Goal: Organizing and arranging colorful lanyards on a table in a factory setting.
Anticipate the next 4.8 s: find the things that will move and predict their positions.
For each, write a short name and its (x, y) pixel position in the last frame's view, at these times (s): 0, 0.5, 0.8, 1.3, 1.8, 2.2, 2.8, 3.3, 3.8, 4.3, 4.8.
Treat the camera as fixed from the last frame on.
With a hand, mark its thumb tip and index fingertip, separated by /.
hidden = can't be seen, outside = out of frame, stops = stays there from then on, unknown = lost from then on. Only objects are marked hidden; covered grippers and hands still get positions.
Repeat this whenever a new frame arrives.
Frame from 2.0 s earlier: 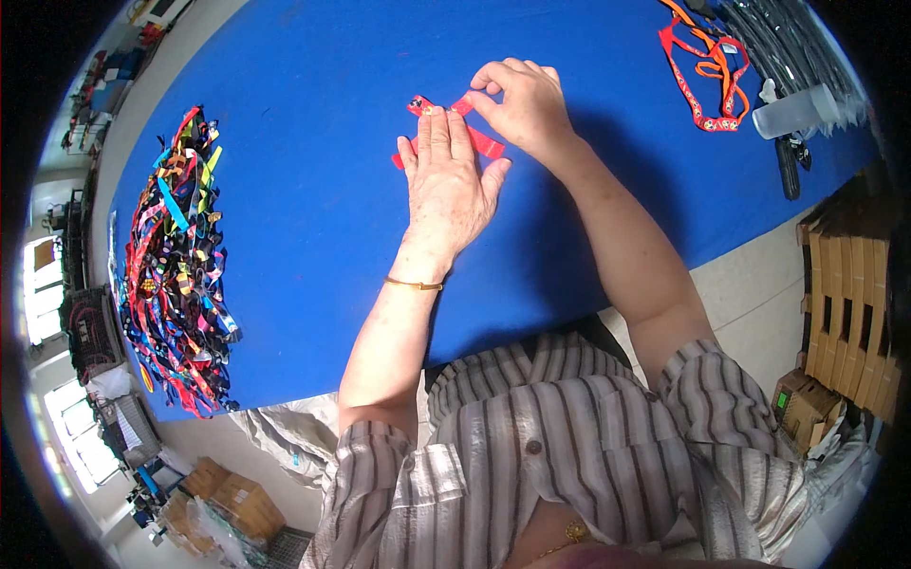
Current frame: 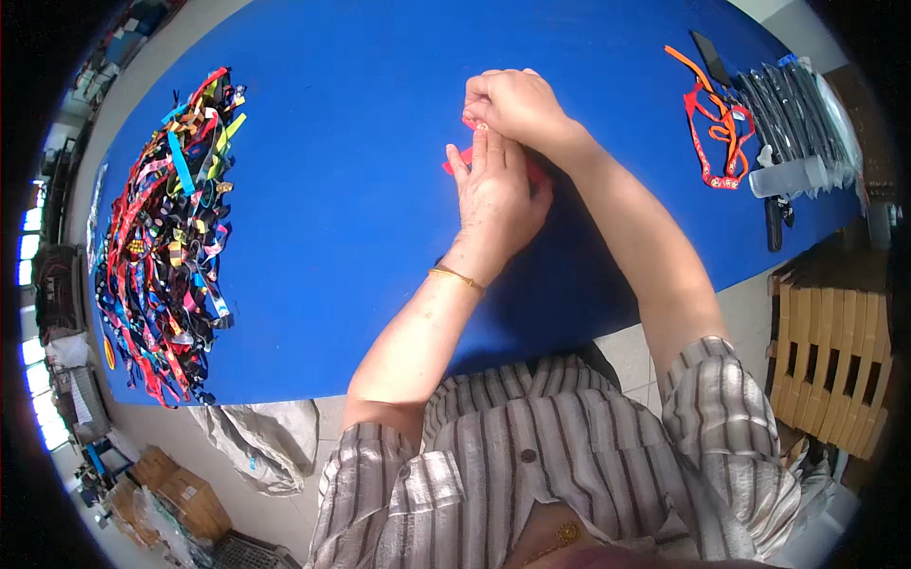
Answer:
left hand: (542, 184)/(510, 126) (539, 179)/(502, 133) (540, 176)/(504, 130) (537, 180)/(503, 132) (507, 161)/(500, 141) (707, 520)/(732, 510) outside (428, 431)/(435, 434) (417, 378)/(420, 378) (446, 367)/(448, 368) (466, 352)/(467, 354)
right hand: (470, 110)/(473, 106) (516, 109)/(525, 102) (527, 112)/(530, 104) (534, 118)/(528, 110) (572, 109)/(558, 106) (577, 105)/(561, 98) (568, 104)/(555, 99) (570, 106)/(556, 101) (563, 110)/(549, 106) (554, 112)/(544, 109) (552, 117)/(542, 113)

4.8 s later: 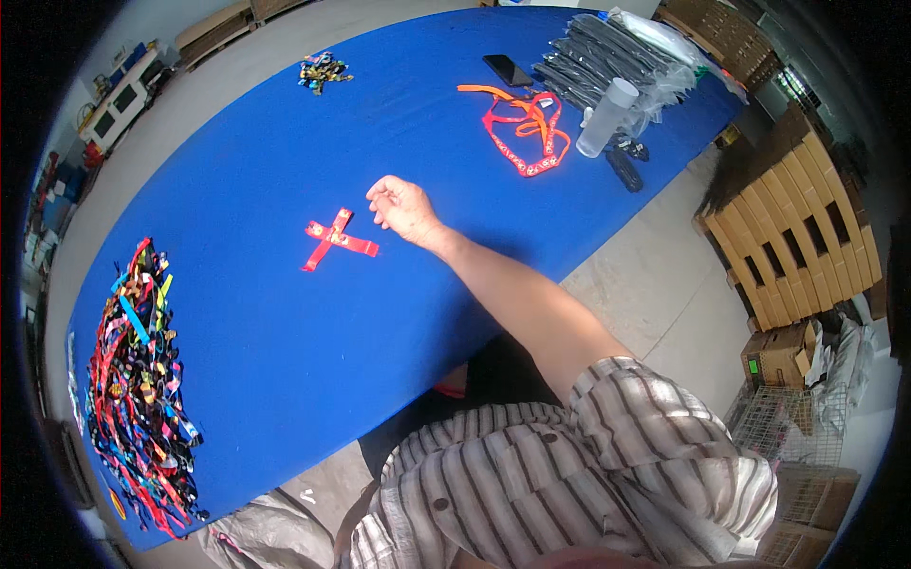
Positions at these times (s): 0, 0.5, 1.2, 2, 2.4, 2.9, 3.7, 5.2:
red patterned lanyard straps crossed in an X: (332, 235) (332, 235) (332, 235) (332, 235) (332, 235) (332, 235) (331, 234) (319, 79)
left hand: (422, 426)/(424, 428) (433, 420)/(435, 423) (436, 467)/(438, 472) (409, 490)/(409, 496) unknown
right hand: (376, 198)/(368, 199) (376, 214)/(370, 216) (380, 242)/(374, 243) (375, 226)/(371, 223) (357, 218)/(356, 213) (361, 217)/(363, 209) (338, 225)/(342, 212) (333, 76)/(331, 73)

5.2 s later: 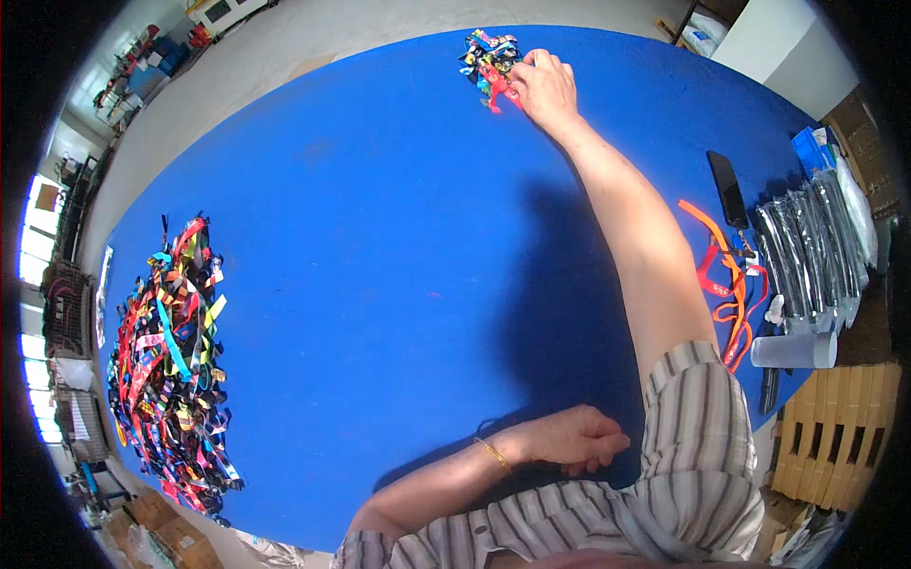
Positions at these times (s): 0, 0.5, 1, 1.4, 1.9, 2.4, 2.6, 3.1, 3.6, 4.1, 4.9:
left hand: (625, 440)/(602, 463) (629, 445)/(601, 465) (627, 444)/(598, 464) (629, 440)/(601, 461) (629, 442)/(599, 456) (457, 317)/(477, 328) (465, 330)/(479, 349) (462, 332)/(451, 365) (456, 343)/(451, 378) (450, 342)/(448, 376) (465, 338)/(464, 363)
right hand: (517, 82)/(515, 76) (516, 80)/(517, 69) (499, 119)/(498, 113) (488, 141)/(485, 117) (438, 271)/(428, 242) (447, 305)/(440, 267) (451, 329)/(440, 292) (442, 342)/(434, 311) (445, 342)/(431, 315) unknown

